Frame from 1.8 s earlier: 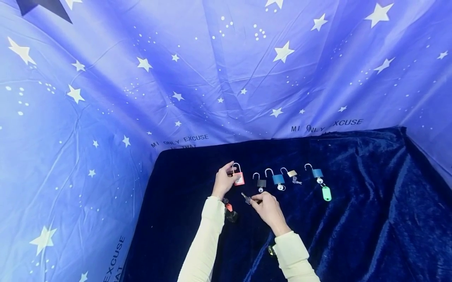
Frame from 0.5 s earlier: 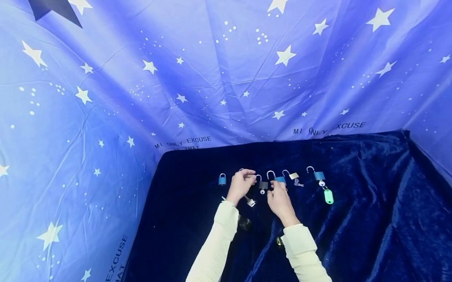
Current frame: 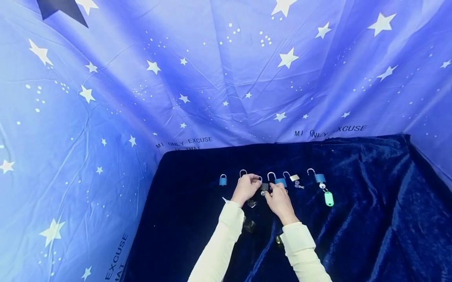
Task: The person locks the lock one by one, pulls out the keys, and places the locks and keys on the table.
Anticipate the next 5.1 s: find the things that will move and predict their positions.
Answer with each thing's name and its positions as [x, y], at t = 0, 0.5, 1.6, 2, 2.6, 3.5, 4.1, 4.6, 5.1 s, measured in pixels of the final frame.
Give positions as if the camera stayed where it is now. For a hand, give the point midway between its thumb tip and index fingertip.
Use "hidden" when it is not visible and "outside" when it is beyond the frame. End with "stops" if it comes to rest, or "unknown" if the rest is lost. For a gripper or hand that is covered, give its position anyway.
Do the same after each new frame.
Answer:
left hand: [266, 180] [268, 181] [268, 184] [269, 184] [267, 180] [267, 175] [267, 172] stops
right hand: [275, 189] [274, 189] [274, 189] [274, 187] [273, 184] [270, 186] [265, 190] stops

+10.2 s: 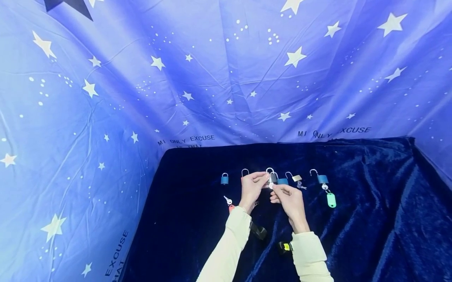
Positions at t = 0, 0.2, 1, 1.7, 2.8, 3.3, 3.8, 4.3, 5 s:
black padlock: [273, 178] [273, 177] [267, 171] [267, 176] [265, 179] [263, 179] [261, 176] stops
small silver key with round head: [271, 185] [272, 185] [271, 187] [269, 191] [268, 194] [268, 195] stops
left hand: [275, 175] [275, 175] [270, 170] [271, 175] [269, 178] [265, 177] [264, 174] [273, 175] [281, 180]
right hand: [279, 187] [278, 187] [278, 190] [276, 194] [274, 198] [275, 199] [279, 199] [291, 190] [296, 187]

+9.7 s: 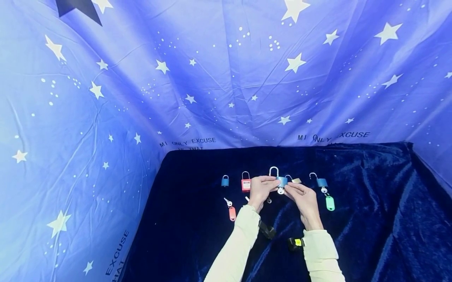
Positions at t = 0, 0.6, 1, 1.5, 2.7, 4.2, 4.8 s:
left hand: [286, 181] [287, 181] [283, 180] [281, 177] [287, 173] stops
right hand: [293, 186] [294, 185] [294, 185] [295, 186] [290, 187] [284, 190] [282, 190]

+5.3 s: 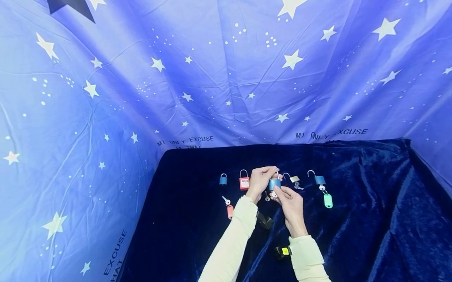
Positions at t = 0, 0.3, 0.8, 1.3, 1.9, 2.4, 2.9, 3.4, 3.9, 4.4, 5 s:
left hand: [284, 170] [284, 171] [283, 171] [284, 171] [284, 172] [284, 174] [283, 174] [283, 176] [285, 181] [282, 175] [283, 174]

